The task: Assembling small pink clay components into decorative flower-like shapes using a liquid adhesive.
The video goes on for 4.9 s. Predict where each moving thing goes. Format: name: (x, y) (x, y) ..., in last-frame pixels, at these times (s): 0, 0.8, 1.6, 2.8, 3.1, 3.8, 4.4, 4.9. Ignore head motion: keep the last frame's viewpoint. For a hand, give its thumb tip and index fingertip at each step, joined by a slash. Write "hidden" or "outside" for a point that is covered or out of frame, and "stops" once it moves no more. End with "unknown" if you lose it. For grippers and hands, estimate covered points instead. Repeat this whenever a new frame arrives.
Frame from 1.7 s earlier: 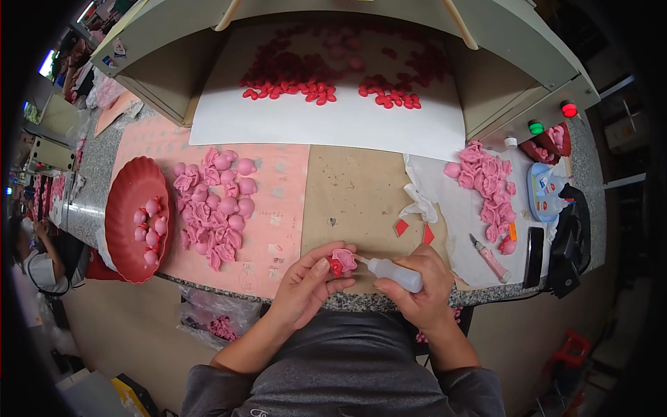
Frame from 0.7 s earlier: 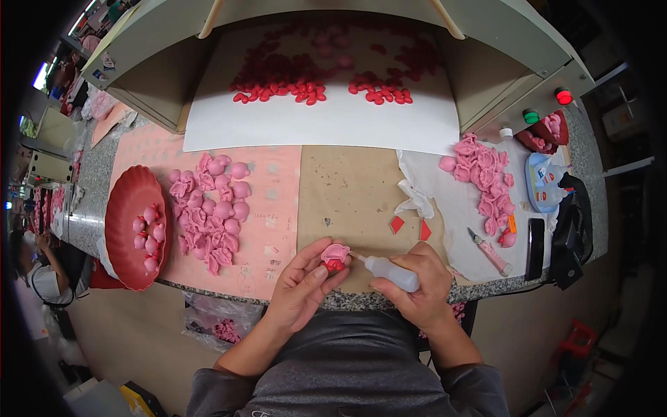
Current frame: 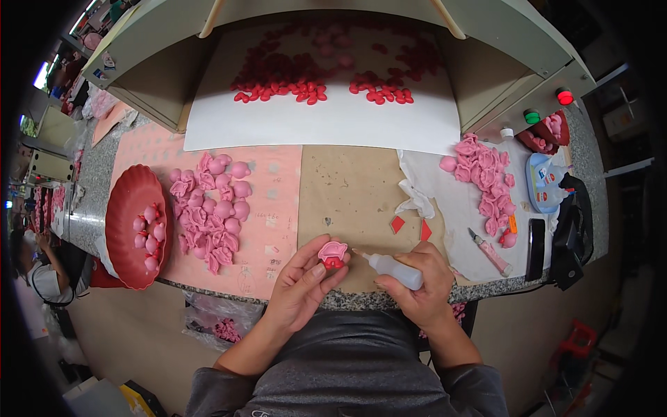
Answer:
translucent glue bottle: (398, 271) (397, 276) (394, 280) (456, 209) (470, 220) (403, 280) (381, 297) (390, 289)
pink shell with red base: (334, 254) (334, 252) (331, 250) (316, 248) (331, 254) (344, 267) (341, 266) (350, 279)
pink half shell: hidden hidden hidden (453, 192) (455, 201) (368, 266) (350, 268) (358, 277)
right hand: (375, 282)/(399, 259) (371, 286)/(396, 263) (369, 292)/(391, 268) (454, 209)/(457, 187) (456, 213)/(463, 198) (375, 278)/(374, 254) (359, 283)/(352, 264) (358, 293)/(362, 264)

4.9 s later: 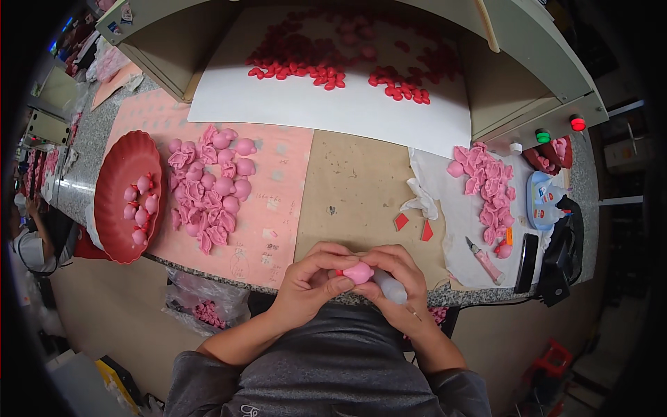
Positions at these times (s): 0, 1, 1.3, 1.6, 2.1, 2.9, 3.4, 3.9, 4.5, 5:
translucent glue bottle: (391, 287) (390, 269) (387, 273) (385, 266) (389, 271) (388, 269) (386, 272) (391, 264) (394, 268) (393, 271)
pink shell with red base: (351, 273) (346, 257) (351, 261) (352, 249) (358, 257) (355, 254) (357, 253) (356, 247) stops
pink half shell: (360, 272) (349, 256) (353, 260) (354, 248) (355, 256) (351, 253) (349, 252) (356, 252) stops
left hand: (346, 285)/(353, 262) (331, 265)/(337, 248) (336, 271)/(342, 253) (337, 258)/(339, 236) (344, 264)/(347, 233) (340, 262)/(342, 232) (340, 261)/(345, 237) (344, 253)/(350, 227) (341, 252)/(351, 237) (342, 253)/(352, 242)
right hand: (357, 288)/(365, 259) (358, 269)/(360, 251) (349, 278)/(354, 249) (350, 265)/(357, 237) (355, 270)/(367, 241) (354, 271)/(367, 243) (355, 269)/(366, 242) (359, 264)/(370, 238) (362, 263)/(370, 245) (362, 264)/(367, 253)

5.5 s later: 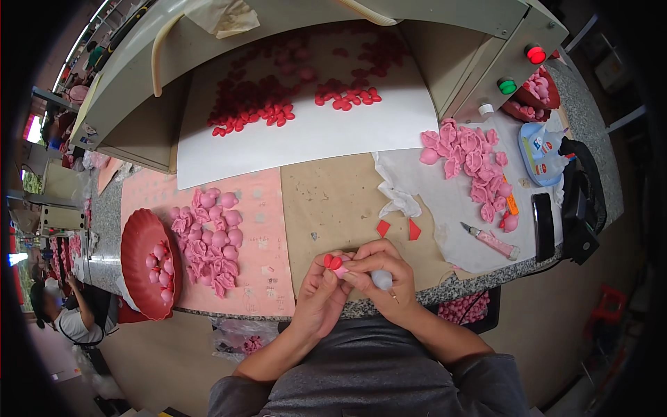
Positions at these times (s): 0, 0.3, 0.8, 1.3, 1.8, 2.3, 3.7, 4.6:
translucent glue bottle: (381, 278) (379, 279) (376, 279) (395, 272) (359, 264) (365, 259) (365, 274) (352, 269)
pink shell with red base: (336, 265) (334, 262) (332, 257) (210, 259) (324, 262) (331, 259) (160, 263) (160, 263)
pink half shell: (341, 271) (339, 268) (336, 262) (193, 269) (317, 269) (324, 265) hidden hidden
pile of pink shells: (207, 239) (207, 239) (207, 239) (207, 239) (207, 239) (207, 239) (212, 235) (244, 218)
left hand: (329, 272)/(338, 258) (327, 269)/(338, 253) (318, 261)/(339, 246) (185, 272)/(192, 254) (301, 269)/(311, 245) (317, 271)/(318, 244) (238, 278)/(203, 252) (263, 257)/(245, 227)
right hand: (350, 277)/(350, 267) (348, 276)/(348, 265) (346, 273)/(346, 258) (371, 262)/(366, 254) (329, 267)/(322, 255) (338, 263)/(332, 253) (340, 275)/(335, 269) (330, 273)/(326, 263)

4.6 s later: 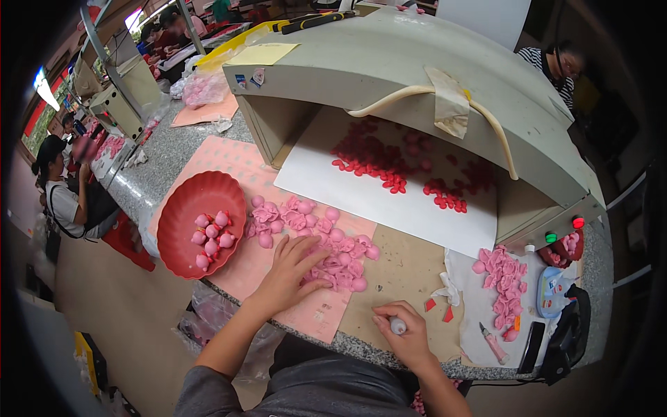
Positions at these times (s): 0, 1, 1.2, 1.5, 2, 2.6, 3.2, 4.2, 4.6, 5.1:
translucent glue bottle: (397, 325) (418, 196) (408, 271) (416, 308) (429, 319) (413, 329) (411, 332) (414, 328) (417, 329) (407, 328)
pink half shell: hidden (330, 270) (341, 277) (353, 287) (373, 303) (382, 314) (390, 316) (390, 322) (393, 322) (383, 318)
small red base piece: hidden (407, 192) (377, 269) (392, 294) (405, 309) (392, 316) (395, 320) (400, 321) (402, 325) (393, 319)
left hand: (326, 284)/(329, 254) (332, 272)/(336, 264) (353, 279)/(356, 271) (379, 297)/(381, 295) (373, 301)/(380, 289) (381, 317)/(381, 307) (384, 320)/(388, 315) (385, 312)/(397, 315) (389, 320)/(401, 317) (378, 315)/(393, 314)
right hand: (377, 321)/(379, 313) (409, 199)/(413, 189) (390, 267)/(387, 259) (391, 303)/(393, 289) (404, 315)/(405, 300) (388, 324)/(390, 309) (388, 326)/(385, 322) (392, 320)/(392, 317) (395, 327)/(393, 322) (387, 324)/(387, 318)

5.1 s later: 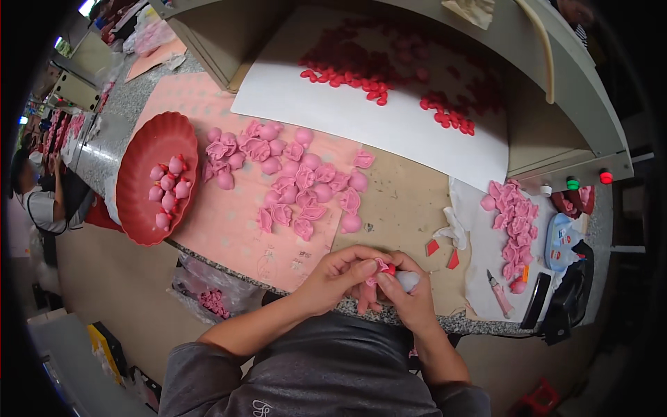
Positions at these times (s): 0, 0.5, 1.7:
translucent glue bottle: (406, 279) (398, 293) (450, 289)
small red base piece: (390, 269) (387, 279) (365, 274)
left hand: (370, 266)/(389, 262) (378, 288)/(383, 253) (357, 268)/(381, 259)
right hand: (382, 274)/(382, 266) (397, 274)/(375, 271) (457, 295)/(450, 281)

